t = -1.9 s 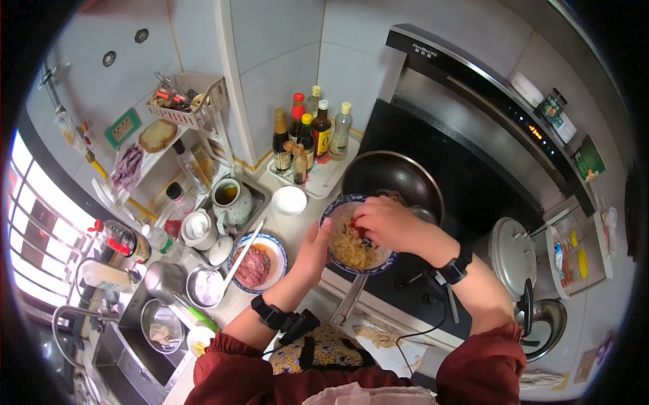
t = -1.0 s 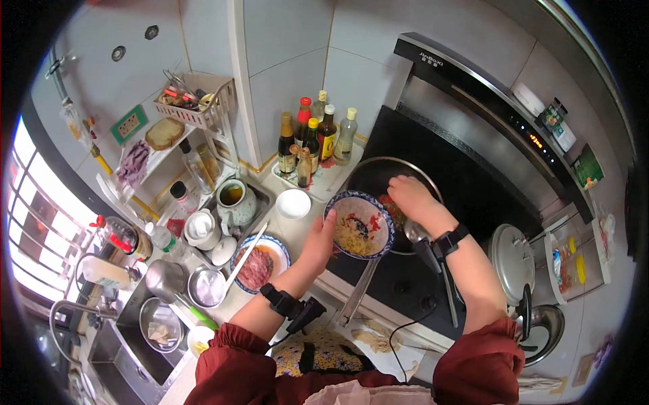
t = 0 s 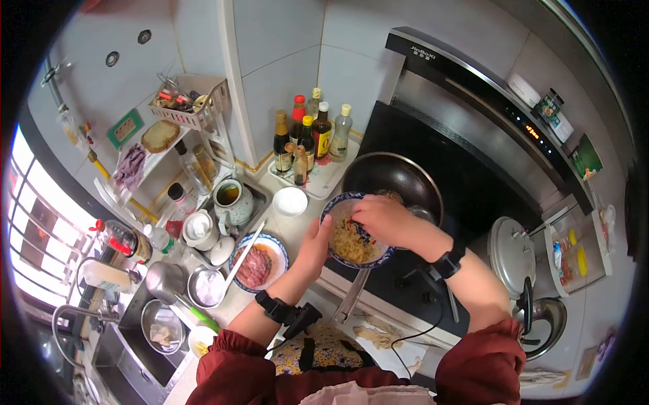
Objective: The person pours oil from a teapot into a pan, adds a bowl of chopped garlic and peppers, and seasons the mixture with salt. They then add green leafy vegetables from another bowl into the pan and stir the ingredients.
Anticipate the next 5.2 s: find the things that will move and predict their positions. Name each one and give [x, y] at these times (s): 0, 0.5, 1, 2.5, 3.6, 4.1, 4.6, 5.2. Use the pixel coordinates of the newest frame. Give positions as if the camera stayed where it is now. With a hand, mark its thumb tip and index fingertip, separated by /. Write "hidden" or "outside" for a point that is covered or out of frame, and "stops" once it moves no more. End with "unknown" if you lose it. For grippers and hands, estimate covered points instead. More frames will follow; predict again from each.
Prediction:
blue-and-white patterned bowl: [357, 231] [357, 236] [355, 231] [355, 237] [352, 234] [351, 234] [348, 242] [322, 288]
left hand: [325, 215]/[332, 218] [325, 220]/[334, 225] [326, 217]/[331, 221] [323, 223]/[331, 226] [324, 221]/[327, 223] [318, 221]/[328, 223] [311, 227]/[322, 227] [274, 262]/[286, 252]
right hand: [366, 227]/[357, 221] [359, 233]/[355, 228] [369, 227]/[370, 228] [352, 235]/[346, 233] [367, 232]/[368, 232] [362, 238]/[356, 236] [375, 217]/[373, 215] [406, 218]/[401, 216]

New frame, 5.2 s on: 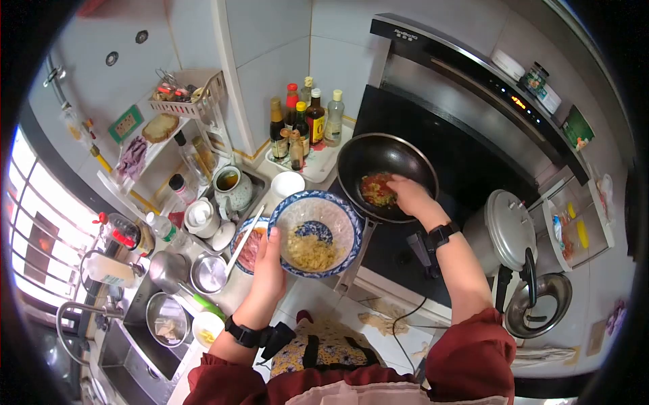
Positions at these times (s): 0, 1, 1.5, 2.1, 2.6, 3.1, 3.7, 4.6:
blue-and-white patterned bowl: [314, 234] [463, 341] [501, 299] stops
left hand: [271, 230]/[283, 222] [442, 327]/[438, 326] [430, 338]/[426, 336] [307, 324]/[311, 318] [208, 301]/[214, 296] [170, 308]/[175, 304] [166, 309]/[171, 305] unknown
right hand: [400, 191]/[395, 189] [471, 343]/[462, 343] [499, 311]/[493, 308] [415, 331]/[418, 323] [222, 261]/[226, 250] [200, 216]/[205, 217] [209, 209]/[211, 210] [205, 207]/[207, 208]

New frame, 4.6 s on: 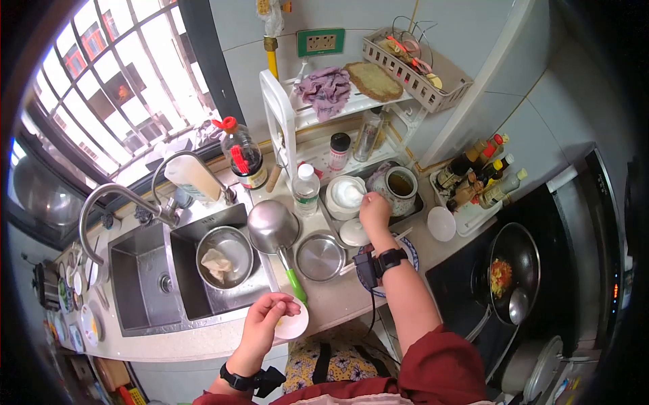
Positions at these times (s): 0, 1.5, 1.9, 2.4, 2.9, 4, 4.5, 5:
small white spoon: [354, 194] [538, 279] [541, 277] [485, 234] [352, 194] [362, 191] [373, 194] [547, 272]
right hand: [366, 196]/[366, 197] [531, 292]/[535, 288] [535, 287]/[535, 288] [511, 255]/[506, 253] [360, 195]/[361, 197] [376, 193]/[373, 195] [396, 203]/[393, 205] [551, 291]/[548, 289]

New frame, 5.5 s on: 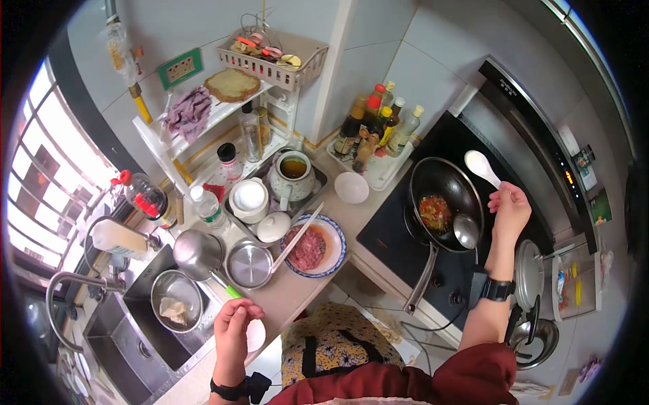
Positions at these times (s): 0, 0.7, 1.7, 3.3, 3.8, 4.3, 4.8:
chopped red peppers and garlic: [435, 213] [435, 213] [435, 213] [457, 219] [466, 215] [475, 238] [463, 225]
small white spoon: [482, 168] [258, 200] hidden hidden hidden hidden hidden
black long-handled frying pan: [446, 204] [446, 204] [446, 204] [477, 212] [471, 221] [479, 242] [475, 229]
long steel ladle: [465, 231] [465, 231] [465, 231] [538, 235] [541, 231] [553, 243] [541, 231]
left hand: [240, 308]/[248, 302] [221, 341]/[227, 332] [402, 310]/[396, 300] [469, 300]/[463, 307] [439, 312]/[431, 321] [450, 318]/[440, 323] [453, 302]/[448, 307]
right hand: [499, 185]/[496, 184] [268, 198]/[268, 197] [456, 313]/[460, 305] [499, 326]/[495, 334] [502, 335]/[499, 341] [510, 341]/[507, 345] [501, 335]/[499, 333]

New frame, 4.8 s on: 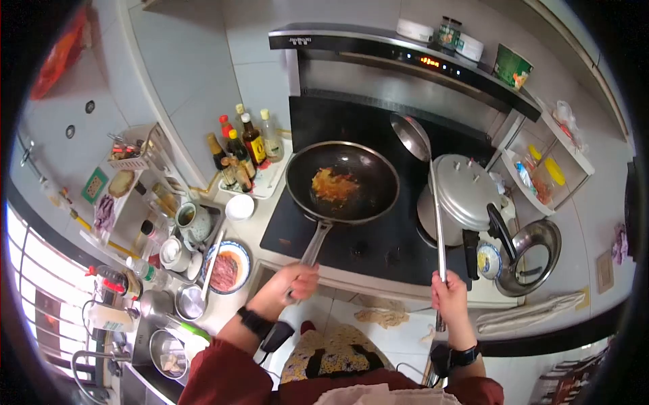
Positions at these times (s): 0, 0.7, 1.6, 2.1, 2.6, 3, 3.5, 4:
black long-handled frying pan: [342, 182] [343, 196] [323, 179] [326, 178] [328, 169] stops
long steel ladle: [412, 137] [399, 120] [353, 139] [356, 188] [350, 194] stops
left hand: [314, 267]/[305, 274] [283, 300]/[286, 301] [300, 261]/[299, 262] [299, 256]/[306, 264] [247, 371]/[253, 368] outside unknown
right hand: [434, 278]/[433, 276] [433, 262]/[432, 262] [412, 250]/[417, 247] [421, 263]/[425, 257] [415, 255]/[423, 238] outside unknown

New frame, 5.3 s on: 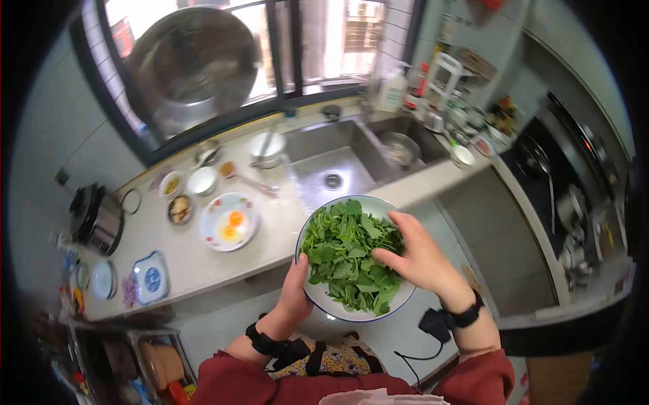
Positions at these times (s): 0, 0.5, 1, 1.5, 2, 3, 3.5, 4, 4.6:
large white blue-rimmed bowl: [356, 259] [459, 259] [502, 210] [524, 173] [522, 160] [518, 156] [516, 153] [512, 156] [509, 154]
bunch of leafy greens: [352, 250] [469, 245] [522, 186] [552, 142] [557, 126] [548, 138] [548, 138] [548, 138] hidden
smaller bunch of leafy greens: hidden hidden hidden [542, 160] [545, 147] [535, 139] [532, 138] [552, 125] hidden
left hand: [303, 255]/[323, 247] [474, 230]/[473, 228] [512, 166]/[508, 172] [534, 137]/[531, 142] [534, 129]/[533, 134] unknown
right hand: [384, 249]/[396, 210] [472, 252]/[482, 218] [527, 185]/[528, 170] [553, 140]/[552, 132] [556, 125]/[557, 119] [538, 141]/[537, 136] [534, 143]/[533, 137] [552, 124]/[551, 121] [542, 135]/[541, 132]

